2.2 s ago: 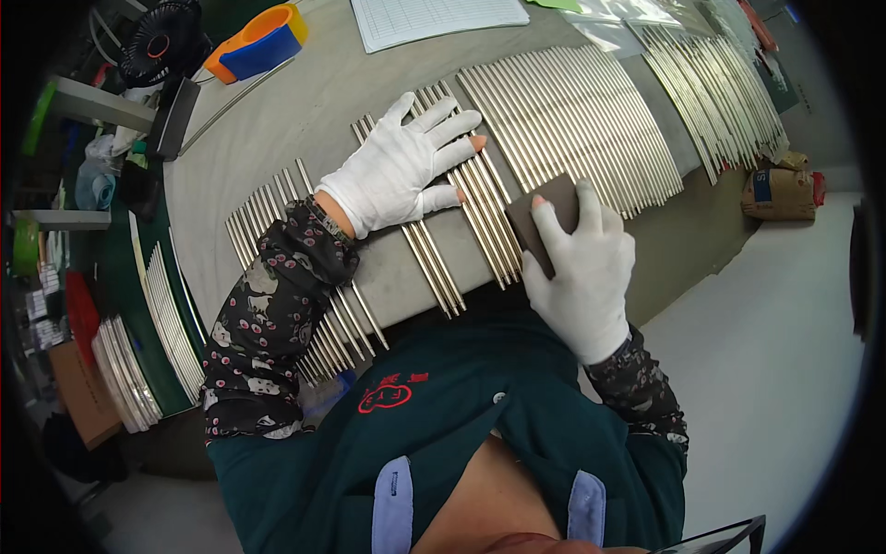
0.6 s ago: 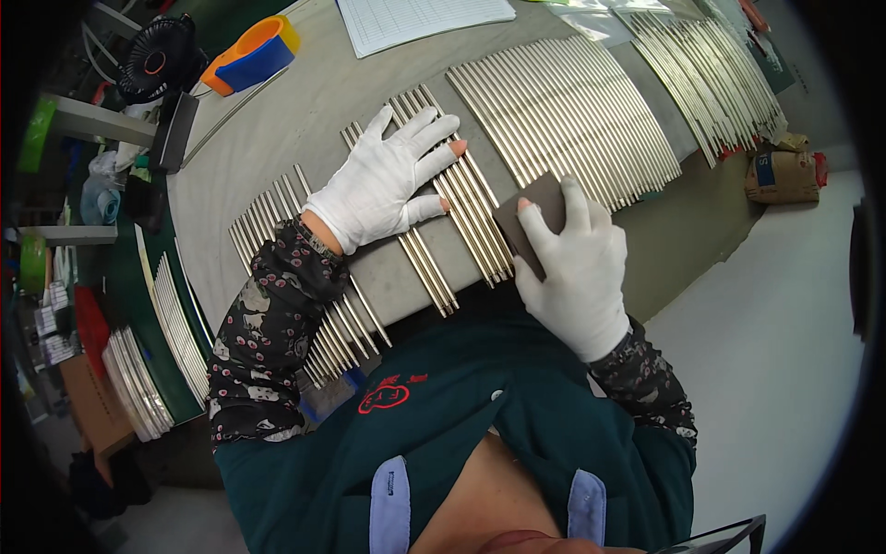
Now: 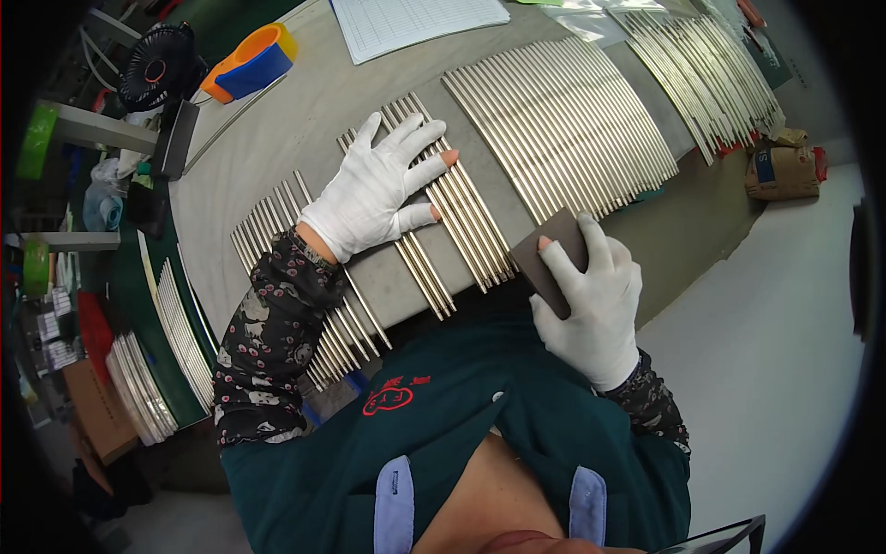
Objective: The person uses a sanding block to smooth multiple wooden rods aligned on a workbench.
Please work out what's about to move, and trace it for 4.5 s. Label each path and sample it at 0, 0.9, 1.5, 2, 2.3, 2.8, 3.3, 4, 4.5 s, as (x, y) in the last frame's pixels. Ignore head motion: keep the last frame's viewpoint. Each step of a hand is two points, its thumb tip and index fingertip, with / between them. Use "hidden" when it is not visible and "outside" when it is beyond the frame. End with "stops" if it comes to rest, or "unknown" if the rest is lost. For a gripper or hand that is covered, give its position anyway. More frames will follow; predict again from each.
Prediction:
dark brown sanding block: (554, 260) (574, 272) (577, 249) (543, 250) (546, 256) (581, 281) (558, 271) (511, 221) (558, 276)
left hand: (441, 217)/(452, 152) (443, 212)/(457, 150) (443, 217)/(449, 142) (446, 208)/(452, 143) (450, 214)/(456, 139) (453, 203)/(460, 136) (440, 229)/(455, 160) (438, 231)/(449, 165) (454, 233)/(466, 158)
right hand: (544, 301)/(546, 248) (565, 312)/(565, 255) (564, 288)/(568, 229) (538, 292)/(533, 229) (539, 296)/(531, 234) (568, 326)/(566, 270) (550, 312)/(550, 256) (507, 257)/(500, 202) (551, 318)/(548, 264)

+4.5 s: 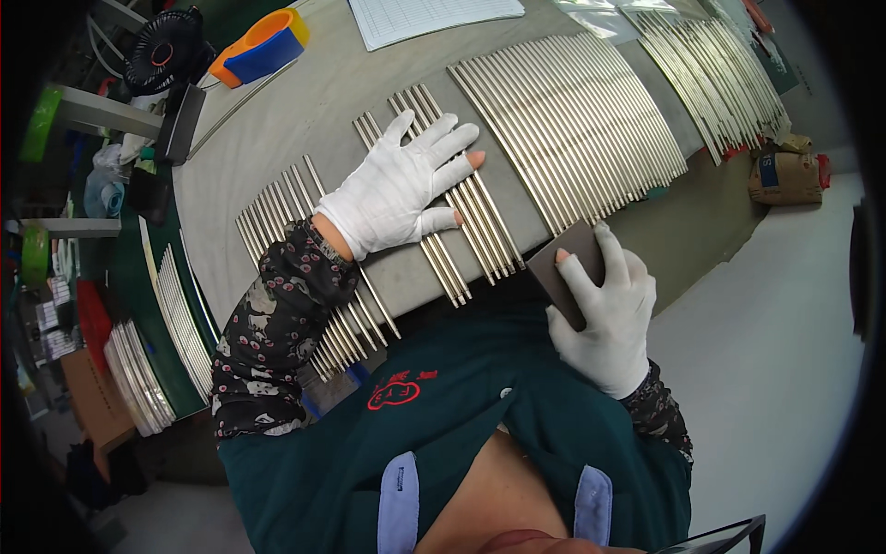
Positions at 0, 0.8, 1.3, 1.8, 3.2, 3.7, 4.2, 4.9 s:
dark brown sanding block: (570, 271) (541, 254) (561, 249) (588, 238) (569, 263) (516, 213) (542, 259) (560, 263)
left hand: (468, 225)/(482, 150) (459, 240)/(476, 162) (460, 229)/(471, 156) (452, 224)/(463, 157) (459, 221)/(477, 154) (446, 223)/(462, 158) (460, 226)/(472, 157) (458, 227)/(470, 154)
right hand: (561, 313)/(562, 259) (535, 291)/(529, 238) (555, 293)/(549, 237) (576, 277)/(578, 220) (564, 308)/(562, 251) (514, 253)/(509, 200) (536, 289)/(530, 242) (555, 307)/(550, 255)

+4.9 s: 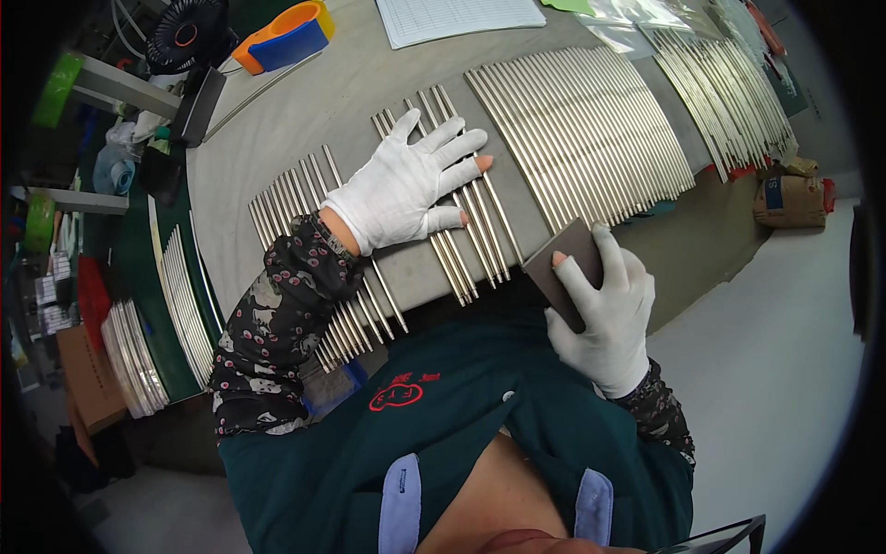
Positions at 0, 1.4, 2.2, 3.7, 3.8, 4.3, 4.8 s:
dark brown sanding block: (568, 270) (584, 271) (520, 231) (555, 272) (542, 249) (521, 216) (534, 251)
right hand: (560, 314)/(559, 262) (576, 312)/(579, 255) (518, 274)/(511, 217) (544, 313)/(545, 255) (534, 285)/(532, 230) (515, 255)/(511, 200) (528, 288)/(523, 232)

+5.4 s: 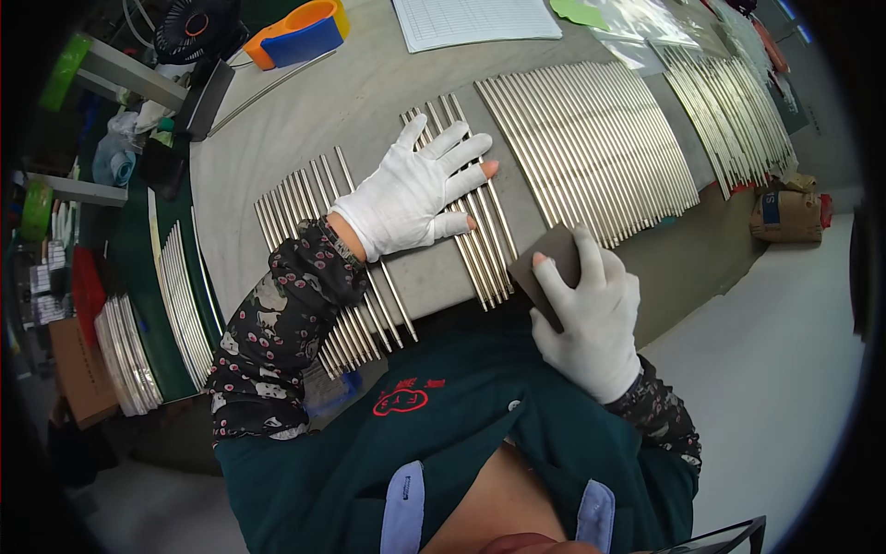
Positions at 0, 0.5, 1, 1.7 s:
dark brown sanding block: (550, 273) (527, 235) (558, 279) (525, 239)
left hand: (471, 227)/(493, 165) (466, 231)/(483, 165) (471, 232)/(485, 160) (460, 235)/(472, 163)
right hand: (543, 314)/(539, 263) (522, 273)/(516, 219) (550, 322)/(549, 267) (523, 277)/(519, 227)

